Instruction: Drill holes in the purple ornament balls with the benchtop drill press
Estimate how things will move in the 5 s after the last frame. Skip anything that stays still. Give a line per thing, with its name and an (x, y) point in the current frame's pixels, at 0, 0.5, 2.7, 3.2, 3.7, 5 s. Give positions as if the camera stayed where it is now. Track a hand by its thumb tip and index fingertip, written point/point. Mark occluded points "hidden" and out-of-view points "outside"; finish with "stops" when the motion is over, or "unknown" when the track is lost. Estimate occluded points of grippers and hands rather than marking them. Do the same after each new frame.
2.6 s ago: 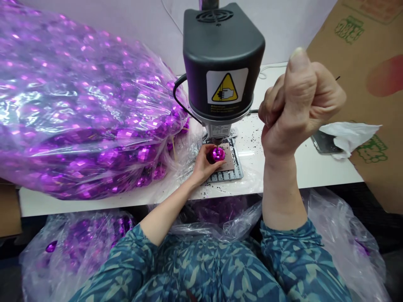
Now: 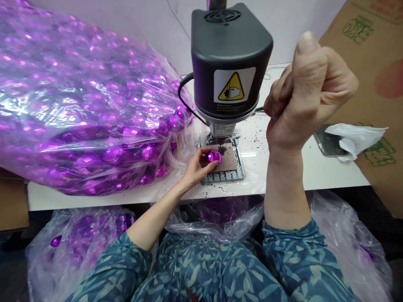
purple ornament ball: hidden hidden (196, 125) (212, 158) (219, 155) (221, 155)
left hand: (217, 162)/(211, 151) (224, 161)/(220, 148) (200, 124)/(199, 122) (215, 161)/(208, 150) (223, 162)/(218, 148) (225, 161)/(217, 150)
right hand: (335, 38)/(288, 98) (333, 30)/(286, 99) (306, 22)/(281, 90) (314, 26)/(285, 94) unknown

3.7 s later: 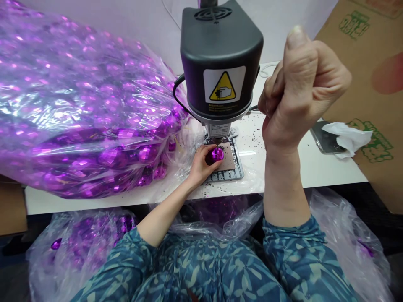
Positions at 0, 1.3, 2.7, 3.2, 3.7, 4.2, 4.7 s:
left hand: (221, 161)/(216, 147) (223, 160)/(215, 149) (185, 156)/(186, 153) (176, 158)/(175, 157) (178, 157)/(177, 159) (175, 156)/(182, 151) (199, 156)/(204, 153)

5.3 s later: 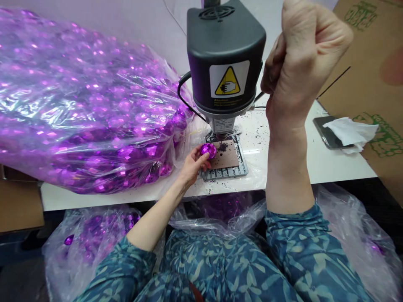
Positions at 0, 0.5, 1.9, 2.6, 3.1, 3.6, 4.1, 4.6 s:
drill press feed lever: (259, 96) (259, 96) (255, 116) (257, 99) (258, 98) (258, 99) stops
purple ornament ball: (208, 151) (221, 149) (220, 150) (215, 157) (212, 197) hidden hidden hidden
purple ornament ball: hidden hidden hidden hidden hidden hidden (202, 141) (215, 146)
left hand: (212, 153)/(207, 144) (223, 156)/(217, 142) (227, 160)/(220, 144) (227, 167)/(218, 154) (198, 138)/(199, 139) (188, 135)/(185, 127) (192, 136)/(198, 131) (217, 150)/(212, 138)
right hand: outside/(283, 60) outside/(284, 59) (282, 126)/(284, 143) outside/(285, 78) (295, 7)/(282, 75) (297, 12)/(280, 82) (298, 15)/(281, 84) (299, 24)/(282, 88)

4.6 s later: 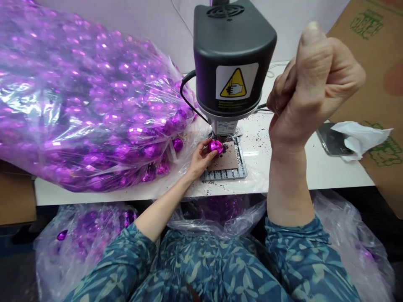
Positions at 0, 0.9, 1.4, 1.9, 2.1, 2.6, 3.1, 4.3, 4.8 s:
drill press feed lever: (263, 106) (261, 112) (261, 111) (260, 117) (258, 120) (260, 113) (267, 90) (266, 92) (266, 94)
purple ornament ball: (215, 147) (223, 151) (223, 152) (223, 152) (223, 153) (224, 151) (216, 165) hidden hidden
purple ornament ball: (178, 144) (178, 144) (178, 144) (178, 144) (178, 144) (178, 144) (178, 144) (210, 150) (220, 149)
left hand: (217, 151)/(213, 139) (227, 161)/(220, 145) (227, 160)/(220, 146) (227, 160)/(220, 146) (227, 160)/(220, 146) (228, 159)/(220, 146) (227, 172)/(219, 161) (211, 151)/(209, 140) (224, 157)/(219, 141)
right hand: (315, 28)/(289, 93) (310, 65)/(285, 121) (314, 64)/(290, 125) (295, 112)/(288, 143) (287, 128)/(286, 148) (297, 90)/(287, 133) outside/(286, 45) outside/(288, 48) outside/(288, 50)

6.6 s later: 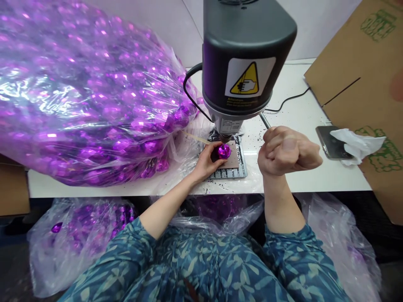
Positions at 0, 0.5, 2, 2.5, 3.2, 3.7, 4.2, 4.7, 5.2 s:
drill press feed lever: (265, 122) (274, 99) (276, 94) (276, 98) (273, 102) (273, 102) (272, 103) (268, 116) (266, 120)
purple ornament ball: (224, 151) (218, 168) hidden hidden hidden hidden hidden hidden hidden
purple ornament ball: hidden hidden hidden (202, 144) (214, 147) (221, 150) stops
left hand: (226, 160)/(222, 144) (226, 177)/(222, 162) unknown
right hand: (285, 140)/(285, 155) outside/(311, 69) outside/(298, 73) outside/(302, 74) outside/(308, 74) (329, 3)/(317, 70) (325, 8)/(315, 77) (317, 92)/(297, 142) (295, 135)/(292, 149)

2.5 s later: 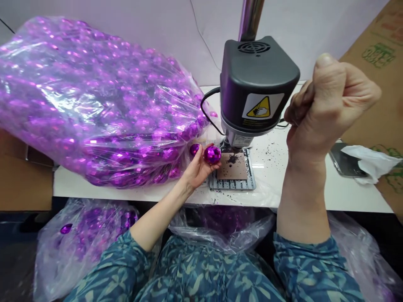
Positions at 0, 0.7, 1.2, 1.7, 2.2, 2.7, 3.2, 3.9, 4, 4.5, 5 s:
drill press feed lever: (283, 121) (281, 124) (280, 123) (279, 124) (276, 135) (274, 138) (279, 129) (279, 125) (279, 126) stops
purple ornament ball: (212, 155) (223, 159) (230, 162) (232, 163) (233, 163) (232, 163) (231, 163) hidden hidden hidden hidden
purple ornament ball: (195, 151) (195, 151) (195, 151) (195, 151) (195, 151) (195, 151) (195, 151) (198, 149) (200, 146) (224, 164) (230, 163)
left hand: (208, 146)/(214, 145) (225, 155)/(223, 151) (235, 168)/(231, 157) (237, 168)/(234, 157) (237, 169)/(234, 157) (237, 169)/(234, 158) (234, 169)/(232, 158) (200, 154)/(203, 145) (203, 150)/(204, 140) (228, 167)/(222, 156) (235, 170)/(230, 157)
right hand: (322, 47)/(305, 104) (325, 44)/(309, 104) (322, 57)/(317, 102) (319, 60)/(315, 107) (317, 120)/(304, 158) (301, 152)/(299, 164) (321, 89)/(303, 130) (331, 73)/(303, 111) (331, 76)/(303, 112) (333, 74)/(303, 114) (338, 77)/(304, 117)

